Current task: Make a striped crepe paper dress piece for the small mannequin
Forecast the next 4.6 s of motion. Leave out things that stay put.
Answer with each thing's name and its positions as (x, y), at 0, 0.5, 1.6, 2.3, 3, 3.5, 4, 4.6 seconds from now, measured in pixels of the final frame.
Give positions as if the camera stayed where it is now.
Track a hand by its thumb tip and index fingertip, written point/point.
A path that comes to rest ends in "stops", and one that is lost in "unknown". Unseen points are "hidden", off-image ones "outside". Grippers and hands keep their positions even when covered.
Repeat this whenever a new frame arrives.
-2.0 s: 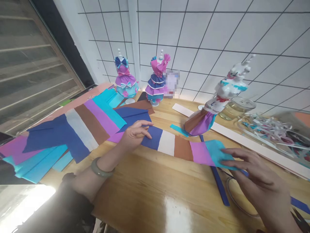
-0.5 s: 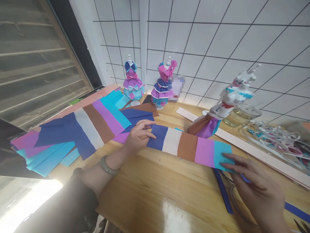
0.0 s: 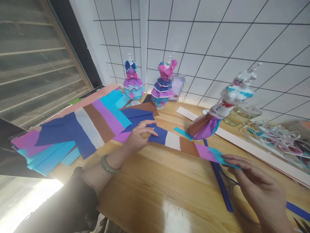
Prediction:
small five-colour striped crepe paper band: (188, 146) (184, 150) (181, 149) (174, 160) stops
narrow straight dark blue paper strip: (218, 177) (218, 177) (218, 177) (218, 177) (217, 175) (221, 177) (184, 191) (183, 194)
left hand: (156, 136)/(158, 137) (159, 137)/(158, 138) (150, 137)/(152, 140) (143, 142)/(148, 150) (154, 141)/(159, 146) (155, 143)/(160, 149) (157, 143)/(163, 146) (159, 144)/(165, 147)
right hand: (229, 166)/(225, 165) (224, 162)/(224, 171) (221, 171)/(218, 169) (217, 167)/(216, 167) (217, 166)/(221, 176) (219, 168)/(221, 173) (189, 193)/(190, 201) (241, 200)/(248, 212)

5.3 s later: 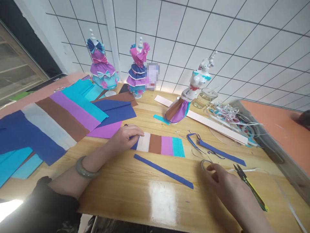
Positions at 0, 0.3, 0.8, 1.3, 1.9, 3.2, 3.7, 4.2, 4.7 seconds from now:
thin roll of white double-sided tape: (212, 172) (210, 174) (203, 178) (186, 178) (158, 159) (162, 150) (163, 152) (169, 150) (173, 163)
left hand: (138, 134)/(145, 137) (138, 135)/(145, 138) (137, 135)/(144, 137) (147, 142)/(151, 141) (153, 157)/(158, 153) (151, 155)/(155, 155) (150, 155)/(159, 150) (154, 154)/(155, 155) (147, 150)/(148, 153)
right hand: (206, 172)/(208, 176) (209, 164)/(204, 160) (208, 167)/(210, 174) (193, 170)/(189, 162) (166, 159)/(160, 153) (167, 158)/(159, 149) (164, 163)/(164, 164) (165, 160)/(165, 163) (172, 159)/(171, 158)

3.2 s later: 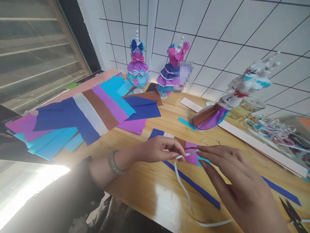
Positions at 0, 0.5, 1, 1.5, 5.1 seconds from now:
thin roll of white double-sided tape: (193, 155) (193, 158) (200, 158) (204, 172) hidden
left hand: (183, 158)/(187, 159) (181, 158)/(191, 155) (183, 157)/(183, 159) (177, 152)/(176, 155) (160, 160)/(167, 163)
right hand: (204, 166)/(195, 155) (197, 170)/(195, 171) (198, 168)/(196, 170) (205, 168)/(202, 167) unknown

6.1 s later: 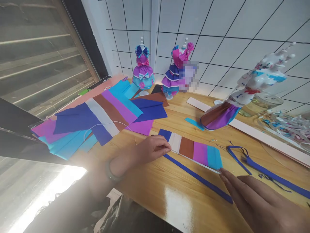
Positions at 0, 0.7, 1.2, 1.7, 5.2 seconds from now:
thin roll of white double-sided tape: hidden (231, 179) (239, 188) (249, 199) (233, 184)
left hand: (170, 149)/(170, 153) (160, 141)/(158, 144) (159, 142)/(157, 145) (159, 144)/(157, 146) (151, 145)/(151, 147)

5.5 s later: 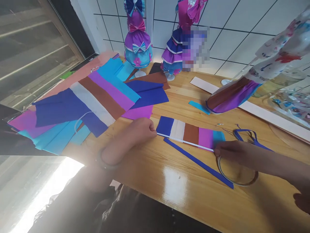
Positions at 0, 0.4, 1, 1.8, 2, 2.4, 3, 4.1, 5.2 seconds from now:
thin roll of white double-sided tape: (237, 168) (237, 168) (237, 168) (251, 173) (247, 171) (242, 168) (240, 169) stops
left hand: (152, 133)/(152, 135) (153, 133)/(153, 135) (153, 133)/(151, 135) (153, 133)/(152, 135) (153, 133)/(152, 135) (154, 133)/(152, 135) (153, 133)/(152, 135) (155, 134)/(144, 132) (212, 148)/(211, 149)
right hand: (213, 151)/(222, 160) (213, 151)/(219, 159) (212, 149)/(223, 159) (218, 152)/(227, 158) (216, 153)/(226, 158) (212, 151)/(223, 156) (212, 152)/(220, 156) (214, 150)/(219, 154) (215, 151)/(226, 156)

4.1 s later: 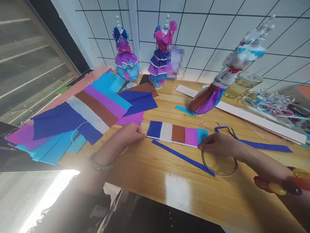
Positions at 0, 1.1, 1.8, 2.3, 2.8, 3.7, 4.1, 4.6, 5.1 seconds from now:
thin roll of white double-sided tape: (219, 161) (218, 160) (233, 162) (234, 162) (234, 163) (235, 164) (240, 161) (237, 160) (237, 160)
left hand: (146, 137)/(135, 136) (196, 145)/(196, 146) (197, 144)/(196, 146) (202, 146)/(195, 145) (202, 145)/(194, 144) (217, 148)/(200, 145) (218, 149)/(197, 144) (176, 140)/(173, 139) (134, 138)/(134, 140)
right hand: (199, 147)/(204, 151) (200, 148)/(208, 151) (213, 147)/(219, 153) (214, 148)/(224, 154) (214, 147)/(224, 155) (217, 145)/(228, 156) (229, 145)/(232, 151) (220, 162)/(213, 152) (195, 161)/(187, 148)

